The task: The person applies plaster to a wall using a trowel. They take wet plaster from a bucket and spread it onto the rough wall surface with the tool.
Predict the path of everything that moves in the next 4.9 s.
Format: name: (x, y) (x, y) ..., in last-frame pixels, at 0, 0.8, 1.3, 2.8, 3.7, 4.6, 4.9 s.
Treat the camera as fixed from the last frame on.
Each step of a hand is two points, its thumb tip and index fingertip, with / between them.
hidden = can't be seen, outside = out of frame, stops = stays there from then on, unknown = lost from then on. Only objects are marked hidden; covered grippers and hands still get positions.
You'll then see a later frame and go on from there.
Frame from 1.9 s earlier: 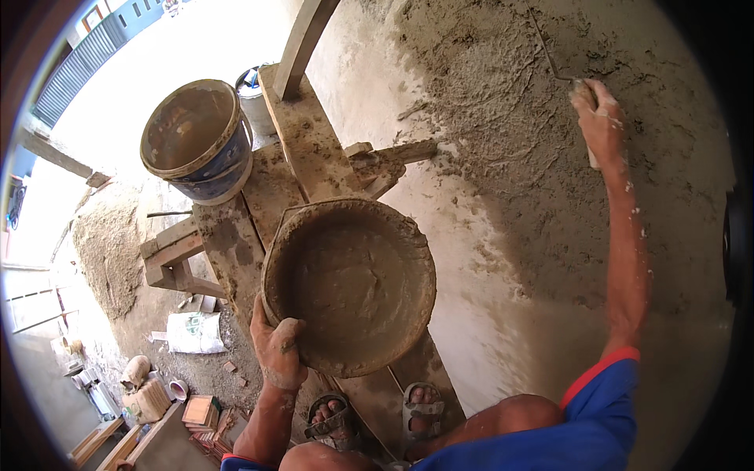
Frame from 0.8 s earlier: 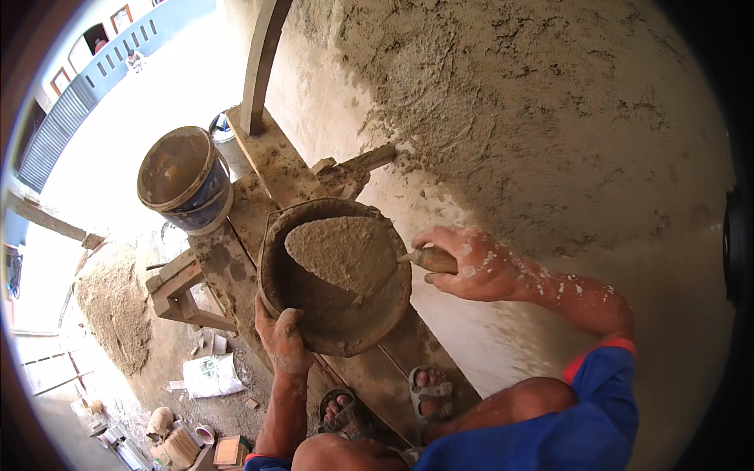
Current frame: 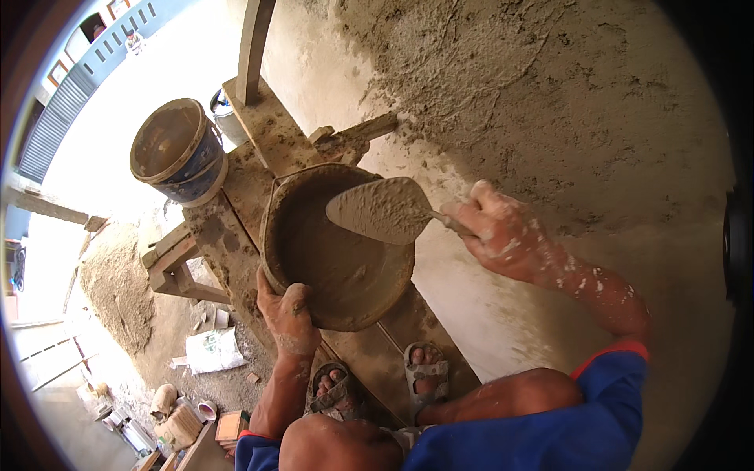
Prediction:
mortar-coated black bucket: (337, 248) (334, 252) (333, 252) (306, 255) (340, 255) (344, 245) (332, 249)
trowel with wooden handle: (398, 212) (373, 251) (494, 163) (502, 164) (365, 270) (636, 37) (472, 130)
left hand: (303, 285)/(285, 249) (297, 290)/(279, 254) (289, 294)/(273, 259) (281, 308)/(270, 287) (315, 309)/(301, 276) (281, 290)/(280, 275) (299, 285)/(294, 261)
right hand: (473, 232)/(450, 205) (434, 268)/(419, 244) (533, 188)/(530, 172) (550, 198)/(544, 183) (395, 280)/(382, 262) (639, 82)/(635, 68) (550, 168)/(535, 138)

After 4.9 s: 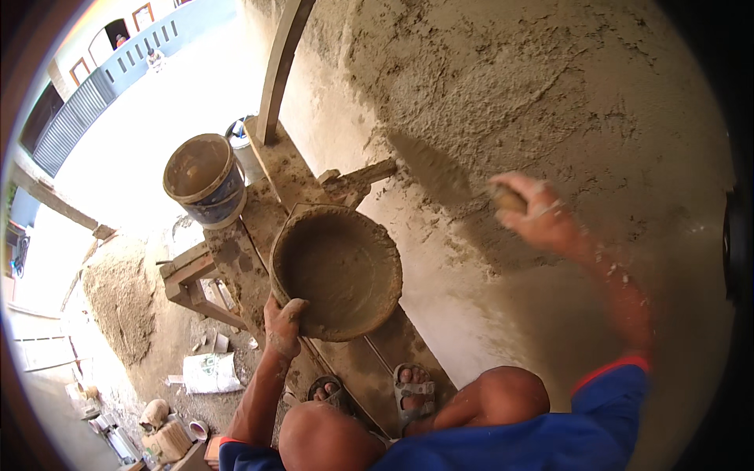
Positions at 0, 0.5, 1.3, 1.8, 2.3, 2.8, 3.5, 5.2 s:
mortar-coated black bucket: (336, 272) (341, 276) (337, 269) (343, 264) (312, 234) (288, 231) (287, 224) (295, 218)
trowel with wooden handle: (448, 177) (365, 292) (449, 104) (384, 226) (343, 256) (316, 170) (382, 104) (360, 131)
left hand: (307, 299)/(304, 280) (321, 305)/(313, 284) (291, 283)/(293, 270) (308, 283)/(305, 264) (289, 249)/(284, 224) (255, 259)/(244, 241) (260, 251)/(252, 234) (269, 239)/(264, 221)
right hand: (513, 203)/(500, 180) (399, 295)/(383, 281) (492, 109)/(493, 109) (439, 235)/(419, 219) (372, 264)/(358, 246) (369, 188)/(363, 160) (421, 125)/(417, 109) (411, 144)/(403, 129)

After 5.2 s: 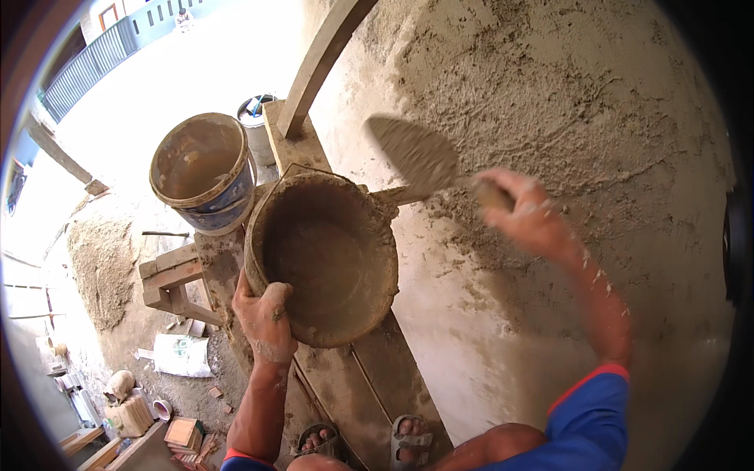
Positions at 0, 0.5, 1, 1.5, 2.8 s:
trowel with wooden handle: (429, 160) (361, 281) (357, 233) (575, 64) (369, 231)
right hand: (491, 197)/(483, 174) (393, 291)/(381, 270) (427, 268)/(417, 230) (589, 90)/(589, 85) (437, 260)/(427, 225)

